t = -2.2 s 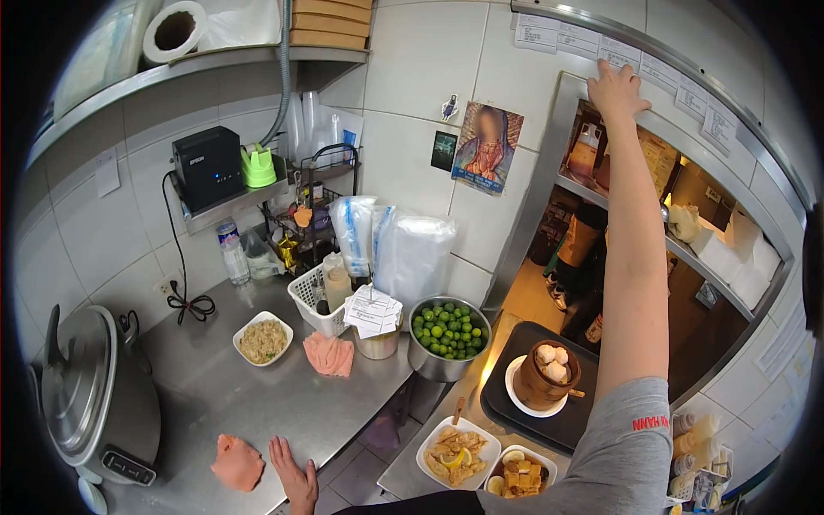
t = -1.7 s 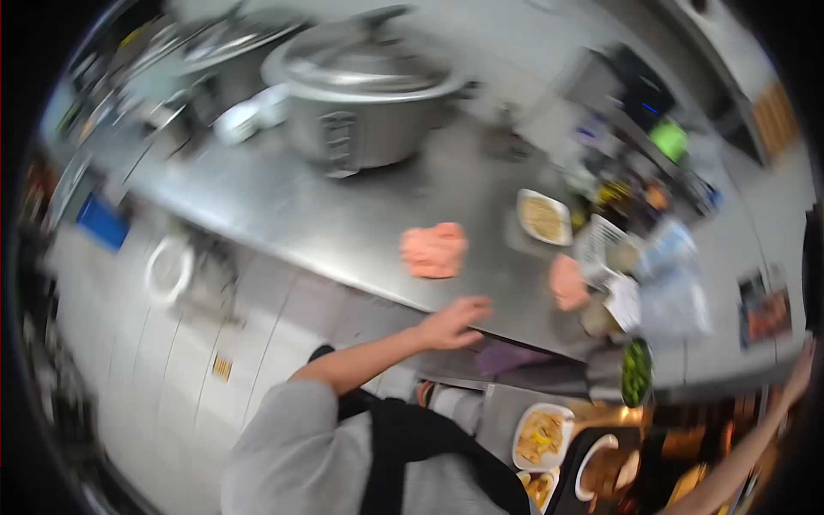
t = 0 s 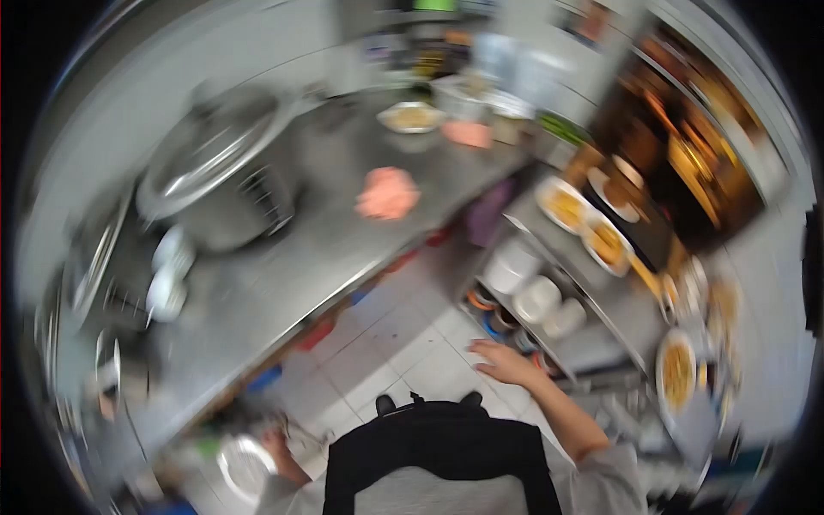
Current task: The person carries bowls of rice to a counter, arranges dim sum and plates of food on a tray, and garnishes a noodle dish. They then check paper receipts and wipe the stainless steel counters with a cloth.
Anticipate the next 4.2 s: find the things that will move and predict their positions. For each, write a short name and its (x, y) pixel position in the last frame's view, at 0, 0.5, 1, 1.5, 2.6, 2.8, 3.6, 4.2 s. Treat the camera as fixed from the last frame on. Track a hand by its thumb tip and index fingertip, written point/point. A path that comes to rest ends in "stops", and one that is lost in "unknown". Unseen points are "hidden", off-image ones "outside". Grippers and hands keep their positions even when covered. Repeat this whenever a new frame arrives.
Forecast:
large white bowl of noodles: (677, 373) (677, 373) (680, 371) (651, 341) (642, 329) (643, 329) (655, 330) (654, 330)
wooden-handled serving spoon: hidden (605, 341) (712, 347) (685, 318) (674, 295) stops
left hand: (272, 417)/(273, 415) (599, 350)/(603, 336) (667, 367)/(659, 360) (629, 334)/(625, 326) (619, 326)/(611, 313) (622, 327)/(614, 313) (641, 330)/(628, 319) (625, 294)/(629, 297)
right hand: (477, 368)/(469, 350) (611, 360)/(615, 346) (718, 349)/(722, 346) (690, 317)/(691, 316) (669, 311)/(680, 311) (670, 309)/(682, 310) (696, 346)/(690, 350) (631, 321)/(630, 291)

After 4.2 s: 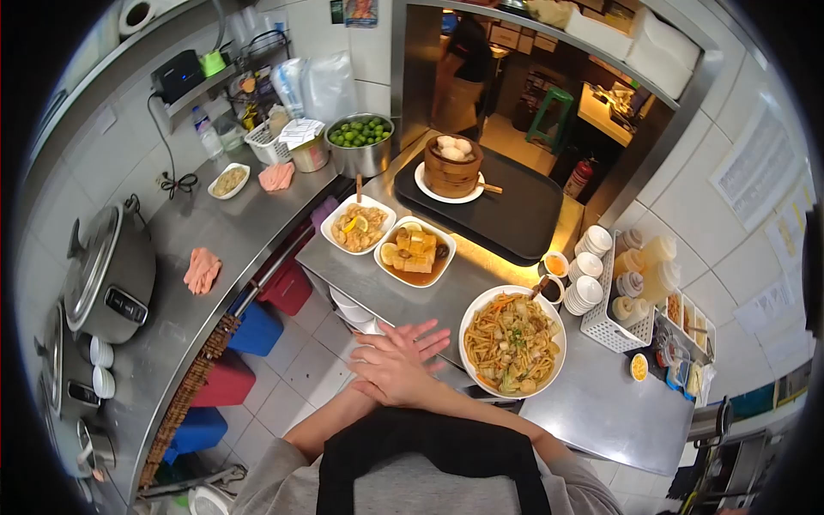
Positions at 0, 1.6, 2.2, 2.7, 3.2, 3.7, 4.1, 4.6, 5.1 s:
left hand: (395, 324)/(421, 321) (255, 316)/(299, 341) (255, 267)/(276, 266) (195, 255)/(180, 248) (218, 260)/(197, 247) (214, 259)/(198, 249) (215, 259)/(200, 249) (216, 261)/(199, 247) (219, 264)/(209, 251)
right hand: (373, 371)/(361, 331) (340, 332)/(318, 321) (330, 344)/(328, 334) (592, 413)/(607, 421) (576, 404)/(590, 424) stops

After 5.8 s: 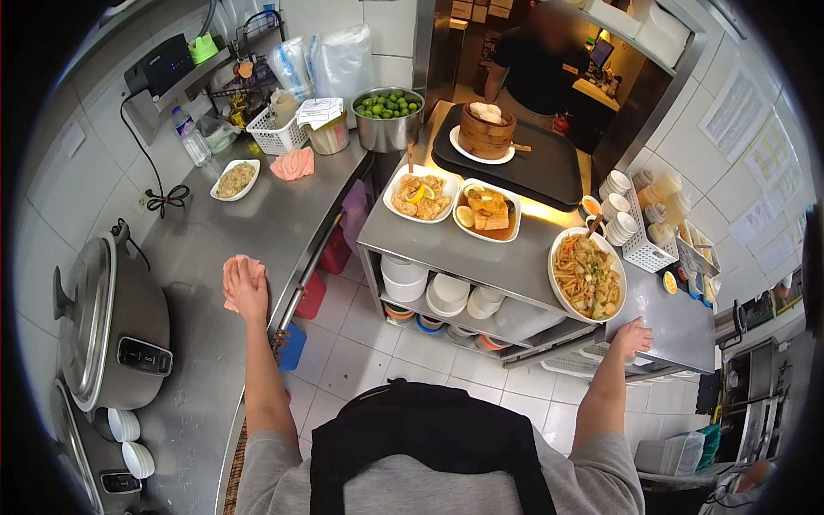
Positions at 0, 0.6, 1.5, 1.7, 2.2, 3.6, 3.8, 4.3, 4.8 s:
pink cleaning cloth: (244, 278) (244, 279) (244, 277) (244, 277) (244, 278) (210, 364) (177, 467) (180, 462) (172, 464)
right hand: (641, 318)/(651, 331) (641, 318)/(651, 331) (641, 319)/(651, 331) (641, 318)/(652, 331) (641, 318)/(650, 332) (538, 367)/(549, 356) (530, 404)/(540, 395) (372, 457)/(369, 445) (169, 436)/(168, 431)

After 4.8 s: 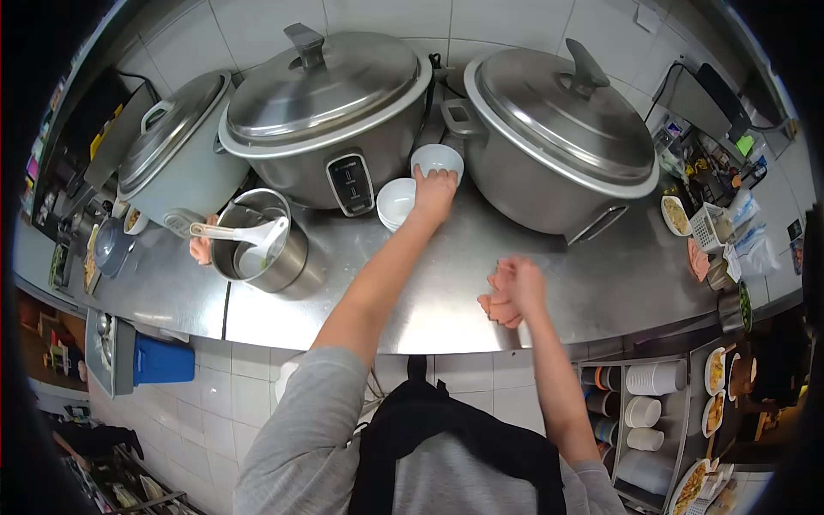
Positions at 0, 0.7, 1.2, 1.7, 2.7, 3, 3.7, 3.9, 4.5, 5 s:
pink cleaning cloth: (505, 296) (456, 199) (437, 166) (458, 203) (503, 294) (480, 288) (301, 318) (281, 323) (333, 373) (432, 490)
stack of white rice bowls: (436, 167) (451, 264) (437, 254) (437, 254) (437, 254) (437, 254) (437, 254) hidden hidden hidden
stack of white rice bowls: (398, 203) (398, 203) (398, 203) (398, 203) (406, 203) (437, 180) hidden hidden hidden hidden
left hand: (447, 196)/(449, 182) (443, 257)/(461, 223) (451, 154)/(446, 143) (442, 154)/(440, 134) (403, 223)/(383, 213) (394, 220)/(393, 212) (372, 455)/(362, 444) (407, 481)/(402, 475) (565, 492)/(569, 488) outside
right hand: (512, 269)/(516, 266) (445, 213)/(439, 191) (423, 179)/(421, 156) (429, 142)/(433, 125) (498, 324)/(478, 305) (462, 318)/(453, 288) (283, 329)/(275, 318) (265, 344)/(258, 337) (324, 386)/(312, 377) (433, 499)/(432, 499)

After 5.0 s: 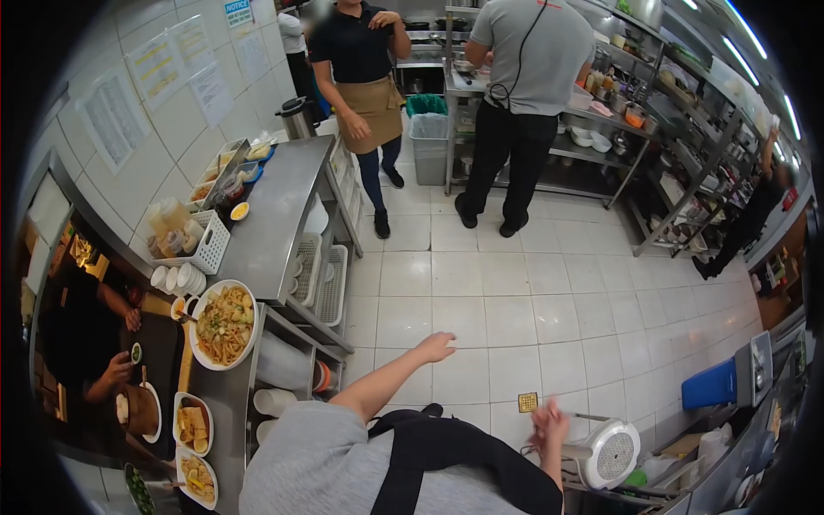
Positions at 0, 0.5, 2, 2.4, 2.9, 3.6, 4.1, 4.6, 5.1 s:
pink cleaning cloth: (550, 422) (494, 363) (545, 404) (531, 392) (556, 396) (564, 397) (592, 400) stops
left hand: (454, 351)/(454, 339) (476, 353)/(481, 350) (518, 372)/(518, 386) (520, 361)/(543, 379) (566, 416)/(569, 394) (555, 415)/(564, 384) (523, 425)/(534, 399) (522, 377)/(503, 377) (505, 373)/(493, 358)
right hand: (549, 413)/(547, 409) (532, 364)/(527, 357) (571, 381)/(568, 382) (571, 386)/(566, 386) (573, 389)/(557, 375) (575, 387)/(565, 375) (606, 389)/(590, 380) stops

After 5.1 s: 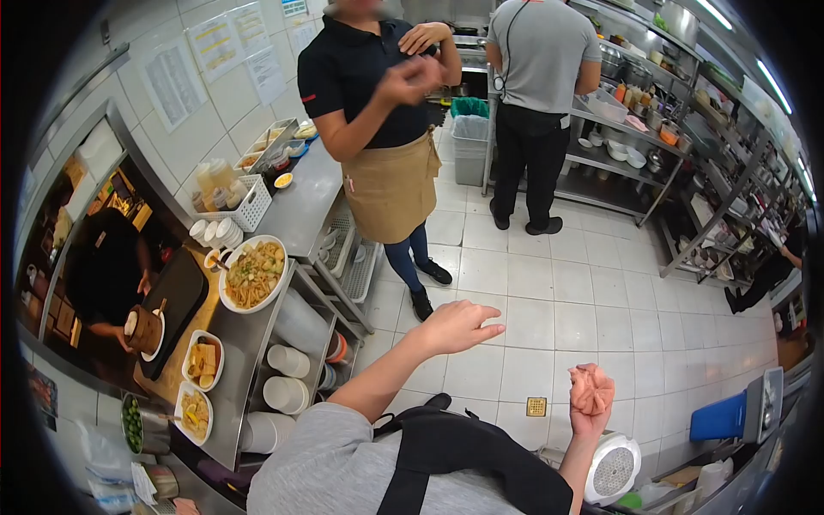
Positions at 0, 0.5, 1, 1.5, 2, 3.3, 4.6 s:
pink cleaning cloth: (591, 389) (591, 421) (591, 432) outside outside outside hidden
left hand: (503, 328)/(495, 317) (517, 351)/(520, 333) (519, 360)/(526, 343) (529, 393)/(543, 383) (554, 438)/(567, 427) outside unknown
right hand: (607, 378)/(592, 366) (609, 416)/(598, 401) (609, 429)/(602, 411) outside outside outside (378, 512)/(374, 507)

